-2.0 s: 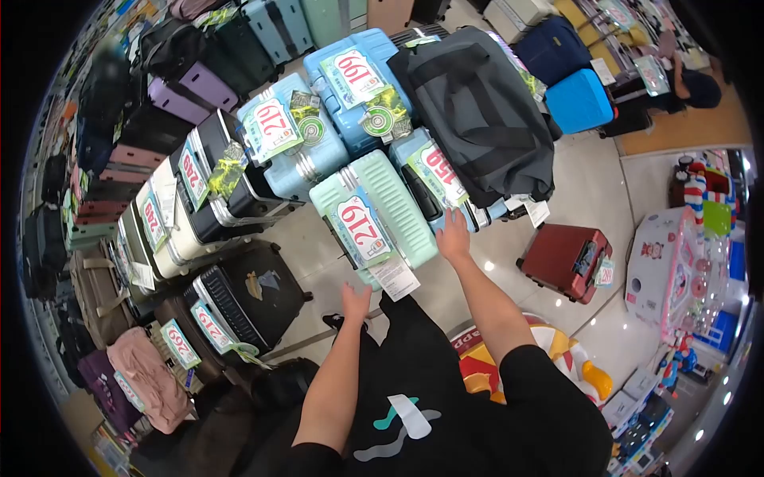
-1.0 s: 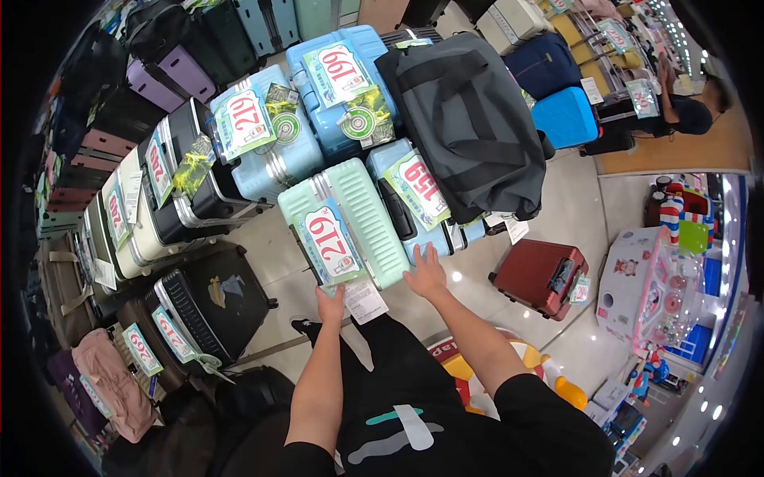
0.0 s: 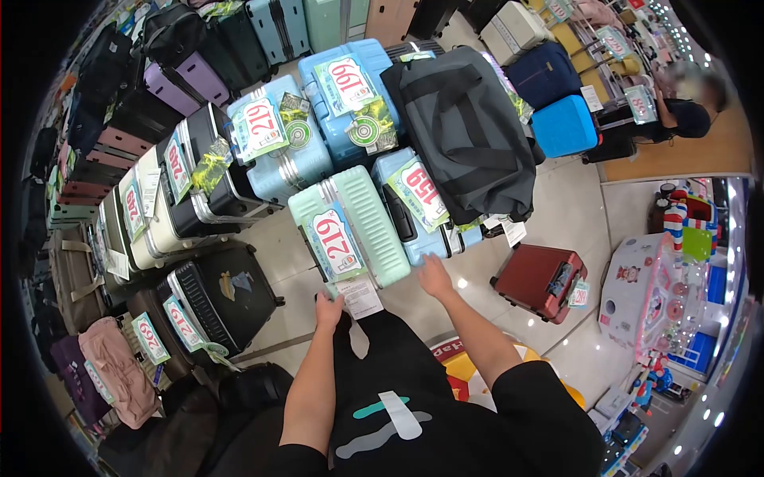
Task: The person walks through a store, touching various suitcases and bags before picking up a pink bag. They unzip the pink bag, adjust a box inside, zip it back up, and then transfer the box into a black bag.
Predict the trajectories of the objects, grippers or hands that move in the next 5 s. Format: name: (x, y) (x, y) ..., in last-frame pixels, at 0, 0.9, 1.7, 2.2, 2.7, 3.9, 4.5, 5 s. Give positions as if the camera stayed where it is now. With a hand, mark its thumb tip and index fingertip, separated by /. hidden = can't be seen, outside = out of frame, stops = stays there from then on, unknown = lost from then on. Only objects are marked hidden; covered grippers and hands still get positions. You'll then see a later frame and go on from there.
mint green suitcase tagged 219: (349, 231) (349, 231) (348, 232) (346, 238) (339, 246) (270, 279) stops
dark gray duffel bag: (464, 134) (459, 131) (497, 160) (489, 187) (483, 187) (484, 187) (519, 188) (527, 198)
left hand: (341, 295)/(324, 290) (359, 355)/(357, 353) (419, 242)/(389, 240) (418, 229)/(382, 232) (400, 243)/(371, 246) (314, 286)/(286, 277) (431, 235)/(398, 233) (420, 252)/(394, 253)
right hand: (419, 274)/(423, 256) (504, 143)/(511, 135) (554, 161)/(552, 156) (537, 197)/(536, 193) (531, 203)/(531, 201) (540, 195)/(540, 195) (580, 208)/(580, 208) (581, 216)/(582, 216)

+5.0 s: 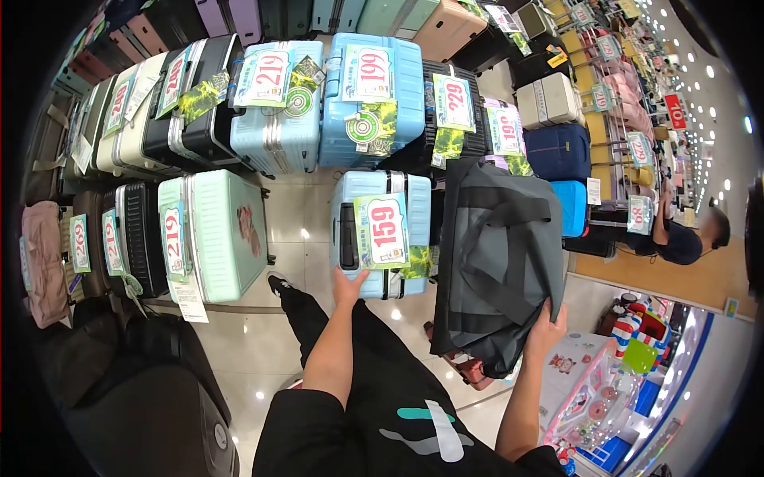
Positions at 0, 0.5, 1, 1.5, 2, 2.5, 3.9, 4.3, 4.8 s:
small light blue suitcase tagged 159: (382, 234) (340, 234) (306, 225) (295, 224) (288, 225) stops
dark gray duffel bag: (500, 261) (487, 248) (484, 247) (472, 249) (408, 163) (266, 73) (197, 85) (207, 99) (218, 91)
left hand: (367, 273)/(341, 263) (327, 280)/(300, 272) (289, 269)/(265, 261) (272, 267)/(249, 259) (259, 296)/(245, 287) (250, 318)/(244, 314) (287, 341)/(283, 339) (290, 346)/(287, 343) (266, 327)/(263, 322)
right hand: (549, 300)/(549, 300) (541, 293)/(541, 293) (548, 302)/(548, 298) (544, 310)/(547, 304) (539, 199)/(544, 180) outside (187, 24)/(176, 16) (212, 73)/(212, 55) (369, 257)/(371, 237)

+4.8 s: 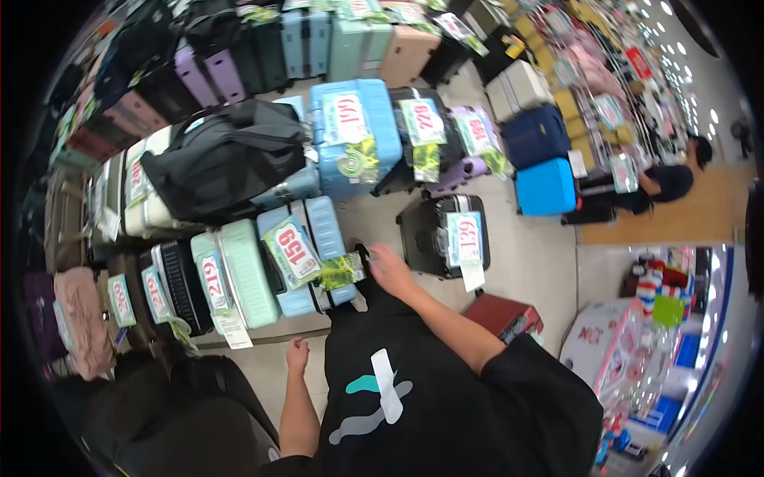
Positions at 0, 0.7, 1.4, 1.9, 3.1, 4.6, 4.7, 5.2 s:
small black suitcase tagged 139: (445, 235) (467, 230) (446, 227) (424, 230) (432, 217) hidden (394, 226) (392, 229)
small lilac suitcase tagged 199: (469, 145) (469, 145) (469, 145) (469, 145) (469, 145) (482, 190) (482, 195) (465, 215)
left hand: (303, 340)/(301, 337) (329, 358)/(322, 356) (353, 343)/(346, 341) (331, 355)/(325, 353) (441, 245)/(425, 227) unknown
right hand: (373, 263)/(371, 248) (458, 247)/(481, 230) (430, 254)/(453, 228) (412, 254)/(436, 227) (485, 180)/(492, 168) (492, 208)/(510, 194) (491, 214)/(509, 198) (470, 238)/(490, 218)

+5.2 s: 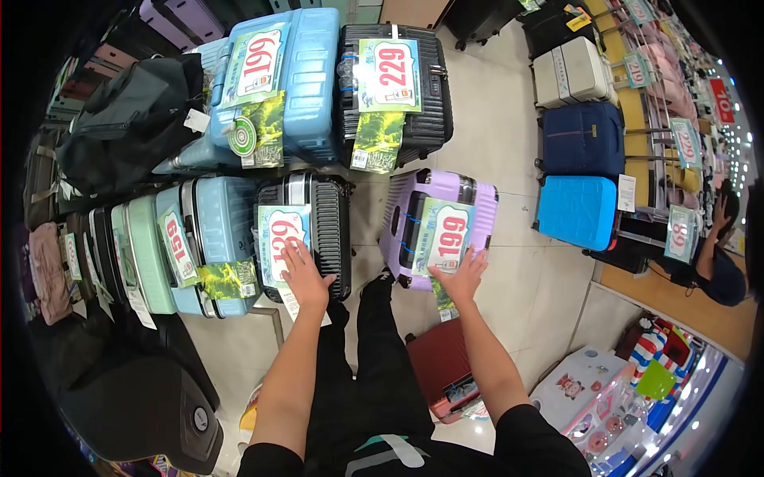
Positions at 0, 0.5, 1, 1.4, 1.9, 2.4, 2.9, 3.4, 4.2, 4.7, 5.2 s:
small lilac suitcase tagged 199: (439, 229) (403, 231) stops
left hand: (331, 279)/(297, 241) (327, 273)/(290, 238) (325, 274)/(291, 240) (311, 290)/(294, 263) (272, 358)/(272, 360) (462, 325)/(444, 315) (469, 321)/(457, 320) (447, 286)/(442, 289) (437, 107)/(442, 111) outside (359, 52)/(354, 59)
right hand: (431, 270)/(474, 246) (391, 275)/(436, 246) (390, 280)/(432, 246) (423, 339)/(430, 329) (520, 353)/(507, 356) (553, 304)/(547, 304) (580, 296)/(575, 298) (587, 250)/(580, 252) (572, 62)/(566, 63) outside outside

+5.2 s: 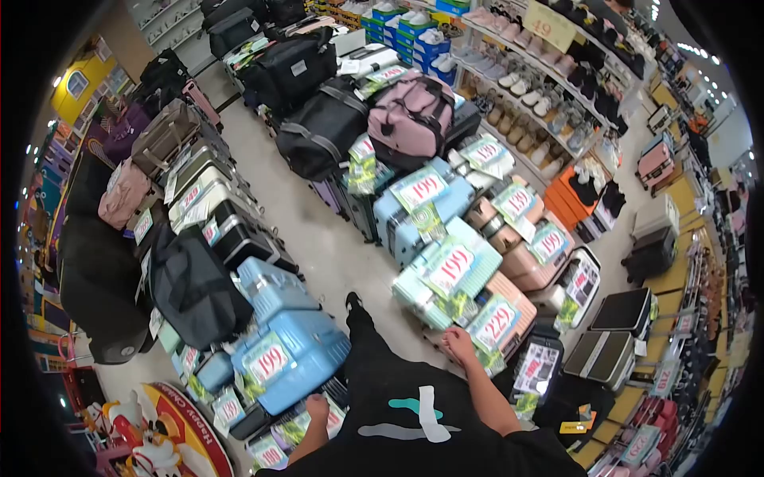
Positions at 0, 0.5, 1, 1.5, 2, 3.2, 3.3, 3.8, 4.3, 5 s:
black duffel bag with gray straps: (322, 129) (322, 129) (322, 129) (327, 124) (334, 124) (329, 115) (329, 116) (330, 115) stops
pink duffel bag with black straps: (412, 119) (412, 119) (412, 119) (412, 119) (412, 119) (415, 110) (417, 105) (409, 128) (404, 154) (406, 167)
left hand: (324, 398)/(321, 396) (265, 275)/(270, 276) (265, 235)/(266, 238) (297, 122)/(291, 117) (314, 111)/(309, 116) (310, 98)/(306, 99) (307, 99)/(306, 99) (306, 100)/(309, 95) (372, 111)/(375, 103) (389, 120)/(396, 114)
right hand: (447, 332)/(443, 330) (366, 235)/(367, 235) (349, 193)/(349, 194) (308, 132)/(309, 135) (293, 126)/(300, 135) (415, 86)/(419, 89) (420, 75)/(424, 78) (422, 97)/(427, 96) (395, 170)/(402, 166) (400, 162)/(403, 164)

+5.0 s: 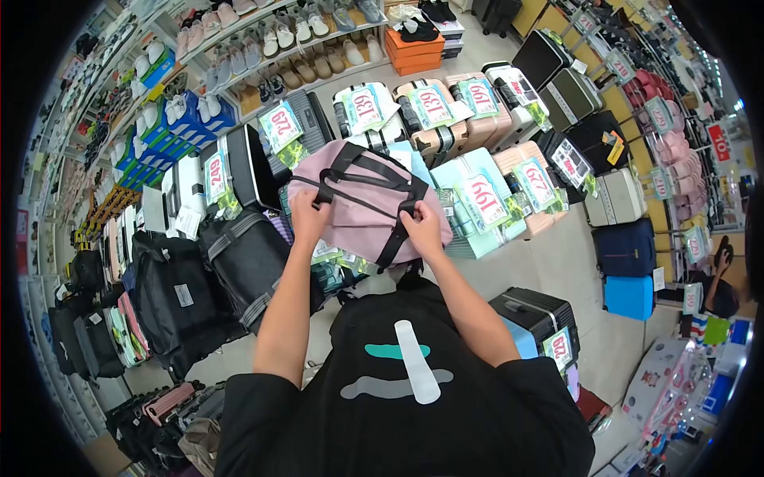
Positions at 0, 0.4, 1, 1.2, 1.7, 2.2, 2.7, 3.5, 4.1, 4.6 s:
left hand: (323, 204)/(316, 191) (296, 272)/(298, 260) (397, 232)/(402, 213) (398, 240)/(403, 225) (343, 202)/(343, 190) (299, 187)/(292, 189) (292, 226)/(280, 218) (298, 255)/(298, 248) (305, 247)/(298, 236) (297, 234)/(295, 239)
right hand: (402, 214)/(406, 212) (394, 298)/(378, 288) (434, 255)/(438, 242) (433, 256)/(438, 243) (438, 259)/(443, 237) (440, 225)/(441, 235) (454, 170)/(451, 179) (303, 252)/(298, 237) (314, 244)/(315, 241) (370, 212)/(371, 210)

